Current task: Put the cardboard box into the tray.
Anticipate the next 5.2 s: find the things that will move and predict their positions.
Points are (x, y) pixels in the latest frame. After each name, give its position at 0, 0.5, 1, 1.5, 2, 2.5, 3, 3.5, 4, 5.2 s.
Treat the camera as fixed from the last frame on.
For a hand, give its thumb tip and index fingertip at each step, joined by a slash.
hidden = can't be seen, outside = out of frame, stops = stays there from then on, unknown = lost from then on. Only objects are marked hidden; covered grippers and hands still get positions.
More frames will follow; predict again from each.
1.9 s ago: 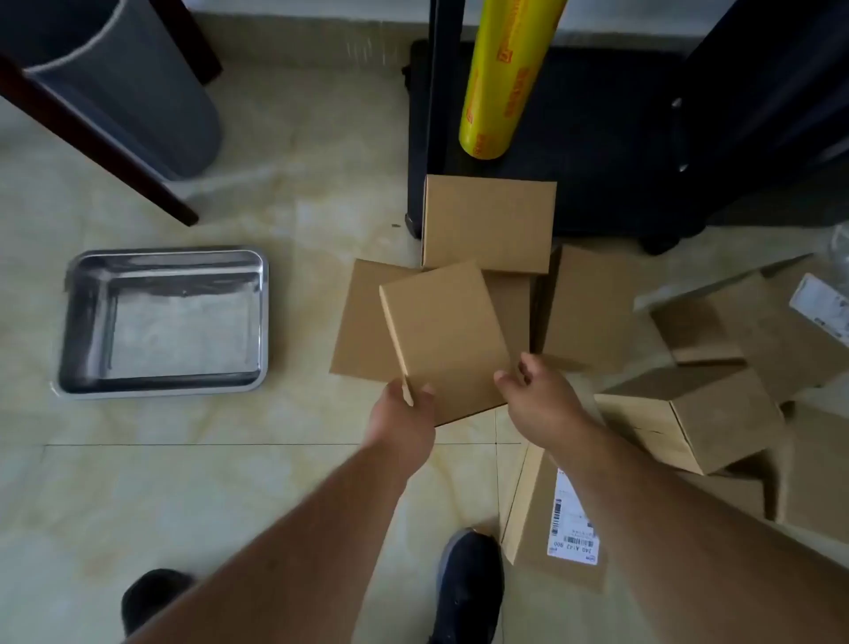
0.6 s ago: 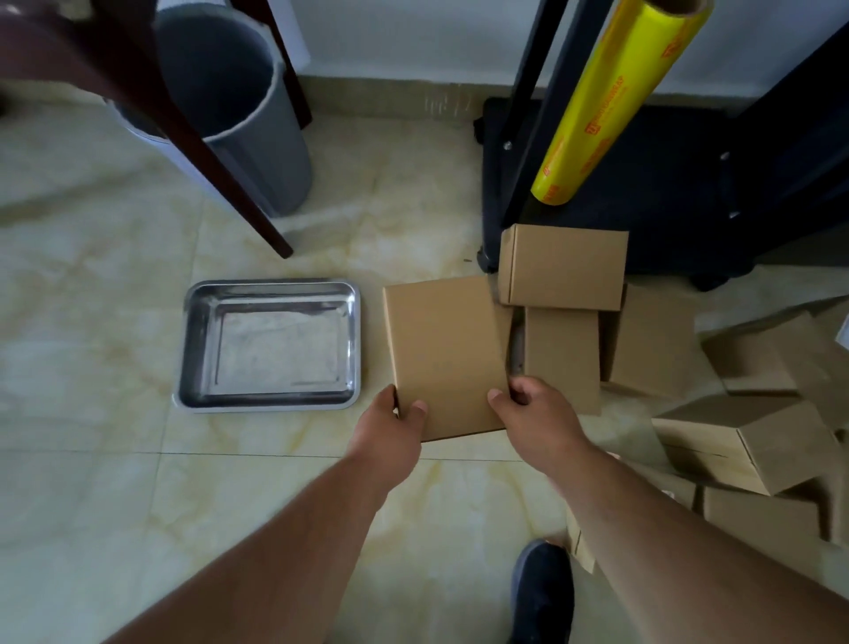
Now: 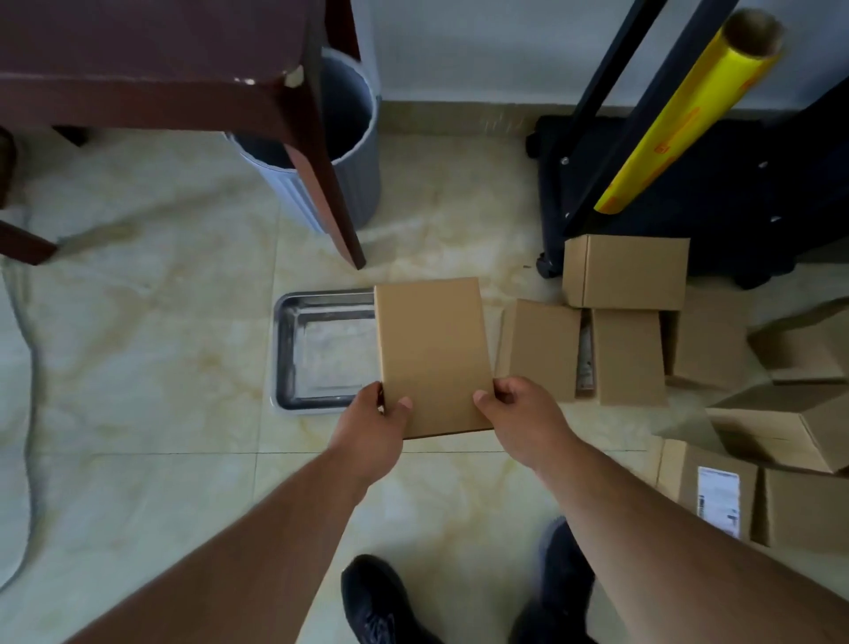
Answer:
small brown cardboard box: (432, 356) (410, 347) (363, 344) (327, 345) (322, 348) (319, 350) stops
left hand: (402, 392)/(394, 382) (379, 378)/(365, 357) (328, 375)/(324, 366) (293, 371)/(294, 365) (289, 371)/(289, 364) (285, 373)/(284, 365) (286, 371)/(276, 367) (348, 379)/(332, 367) (478, 370)/(455, 359) (524, 382)/(511, 369)
right hand: (478, 388)/(478, 390) (455, 367)/(455, 373) (397, 367)/(398, 376) (354, 364)/(355, 370) (346, 366)/(347, 370) (342, 371)/(341, 375) (343, 370)/(341, 374) (430, 369)/(443, 365) (553, 384)/(570, 379) (571, 391)/(585, 407)

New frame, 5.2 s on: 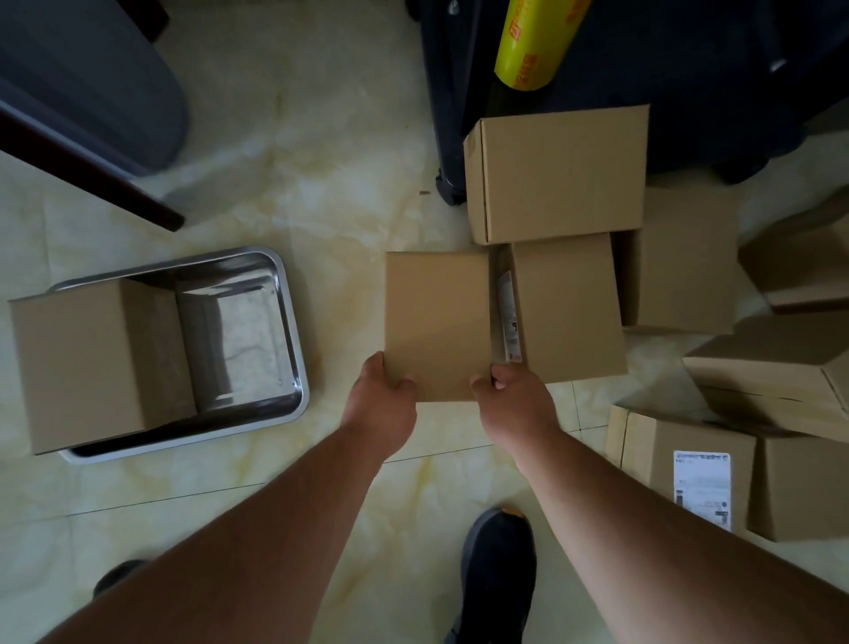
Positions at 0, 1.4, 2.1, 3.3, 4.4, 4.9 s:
small brown cardboard box: (439, 325) (248, 327) (202, 339) (215, 342) (221, 339) (210, 339)
left hand: (405, 374)/(393, 353) (168, 420)/(183, 372) (137, 423)/(133, 381) (162, 416)/(159, 379) (169, 409)/(156, 374) (160, 415)/(139, 369)
right hand: (481, 375)/(496, 401) (301, 380)/(298, 395) (249, 383)/(251, 398) (257, 383)/(259, 396) (266, 384)/(258, 379) (258, 388)/(256, 381)

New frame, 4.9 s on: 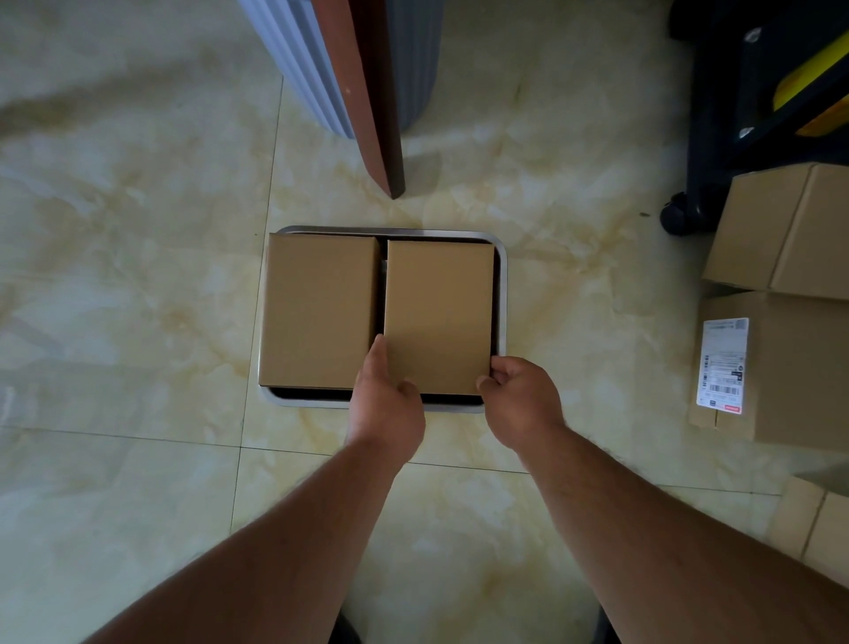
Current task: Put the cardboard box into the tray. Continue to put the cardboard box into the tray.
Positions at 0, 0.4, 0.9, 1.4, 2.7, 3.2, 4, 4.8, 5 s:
brown cardboard box: (791, 231) (791, 231) (791, 231) (791, 231) (829, 243) (815, 266) (778, 232) (636, 215) (578, 225)
left hand: (397, 381)/(375, 331) (414, 385)/(391, 337) (578, 402)/(537, 357) (753, 390)/(696, 347) outside/(823, 252) (837, 227)/(780, 258) (829, 279)/(740, 224) (654, 261)/(570, 253) (582, 272)/(515, 267)
right hand: (485, 377)/(475, 368) (493, 384)/(496, 368) (661, 400)/(661, 390) outside/(842, 397) outside outside outside (699, 280)/(709, 244) (630, 293)/(653, 253)

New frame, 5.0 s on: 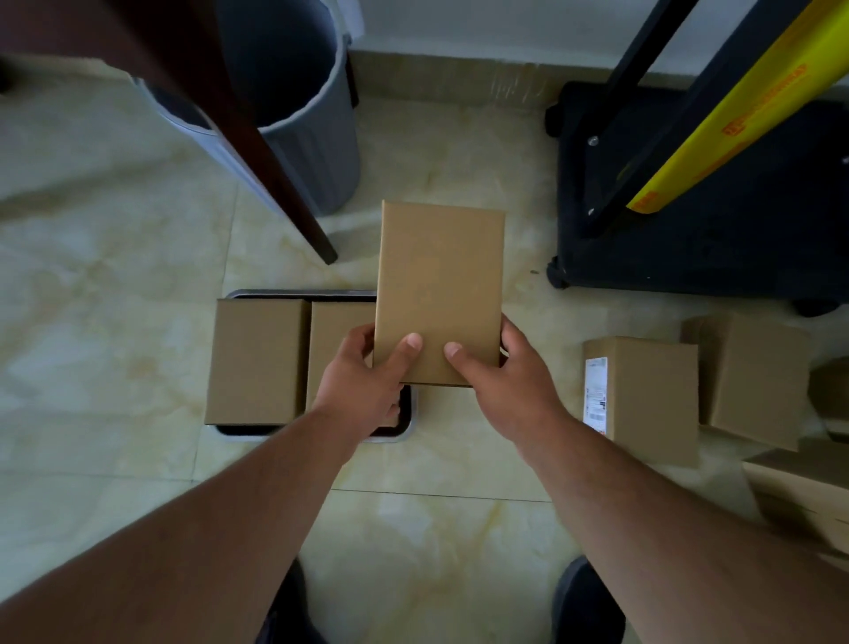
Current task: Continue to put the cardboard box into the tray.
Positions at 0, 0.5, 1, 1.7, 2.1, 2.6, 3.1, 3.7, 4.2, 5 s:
brown cardboard box: (439, 293) (330, 307) (258, 326) (243, 350) (252, 349) (236, 342) stops
left hand: (414, 332)/(387, 326) (283, 347)/(277, 341) (196, 367)/(205, 368) (180, 386)/(185, 383) (188, 381)/(187, 377) (182, 373)/(158, 367) (259, 345)/(214, 321) (512, 391)/(464, 359) (639, 435)/(585, 401) (634, 443)/(591, 410)
right hand: (450, 346)/(467, 317) (352, 342)/(354, 324) (274, 359)/(276, 341) (250, 379)/(274, 358) (257, 379)/(281, 358) (264, 368)/(299, 350) (369, 371)/(373, 370) (570, 413)/(577, 402) (690, 449)/(690, 439) (692, 443)/(688, 441)

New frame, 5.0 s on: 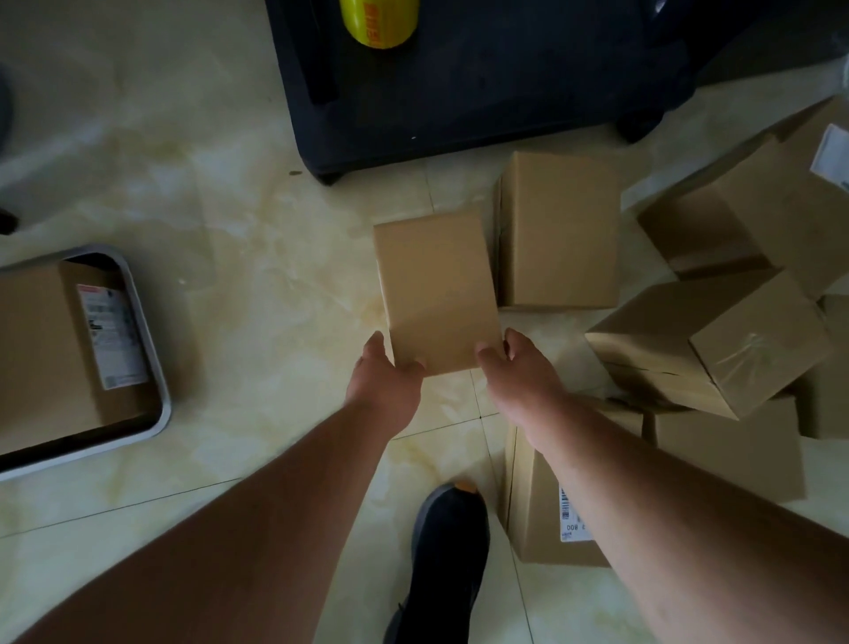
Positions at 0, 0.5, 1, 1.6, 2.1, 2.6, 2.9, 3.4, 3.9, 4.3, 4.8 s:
small brown cardboard box: (438, 292) (397, 282) (284, 276) (126, 302) (40, 339) (50, 356) (48, 349) (24, 343) (11, 342) outside outside
left hand: (417, 355)/(377, 328) (358, 354)/(353, 324) (202, 375)/(205, 324) outside outside outside outside outside outside outside (32, 476)/(67, 477)
right hand: (480, 335)/(497, 332) (439, 331)/(436, 324) (324, 331)/(337, 318) (134, 370)/(168, 352) (25, 413)/(64, 391) (28, 433)/(64, 408) (5, 430)/(49, 404) outside/(21, 391) outside (8, 443)/(84, 393) (143, 445)/(201, 408)

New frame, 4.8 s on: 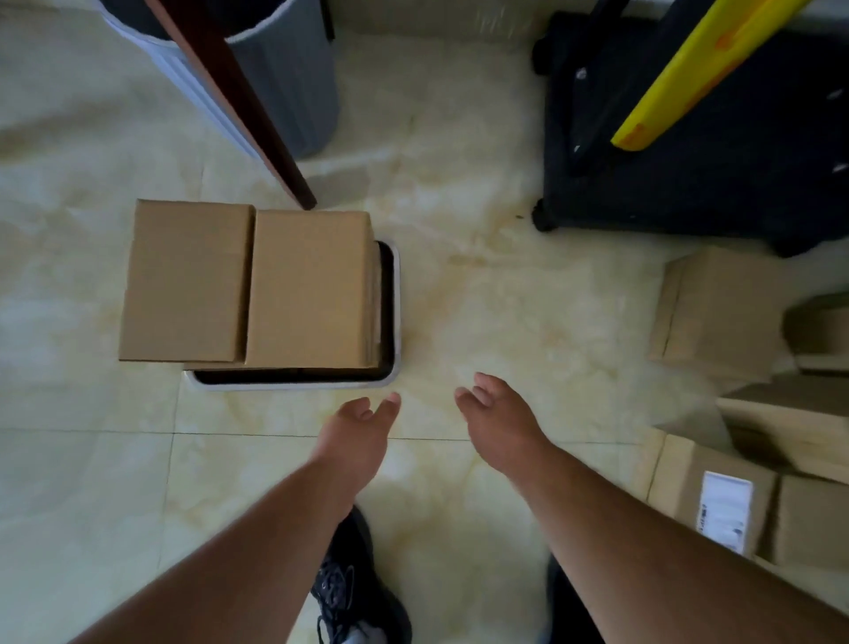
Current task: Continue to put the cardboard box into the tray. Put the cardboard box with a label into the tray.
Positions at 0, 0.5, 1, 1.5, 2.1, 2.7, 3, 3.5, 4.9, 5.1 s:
cardboard box with white label: (708, 495) (708, 495) (708, 495) (712, 512) (669, 465) (575, 398) (544, 370) (412, 323) (89, 234) (101, 244)
left hand: (395, 387)/(370, 396) (564, 420)/(525, 420) (699, 478)/(644, 463) (711, 520)/(688, 512) (655, 485)/(632, 460) (535, 435)/(525, 385) (481, 421)/(479, 360) (324, 389)/(332, 352) outside/(10, 275) outside/(24, 279)
right hand: (458, 386)/(472, 373) (635, 435)/(640, 424) (761, 512)/(757, 506) (747, 541)/(753, 559) (720, 492)/(703, 483) (629, 435)/(615, 419) (607, 413)/(587, 390) (484, 370)/(466, 357) (162, 283)/(157, 270) (168, 290)/(168, 272)

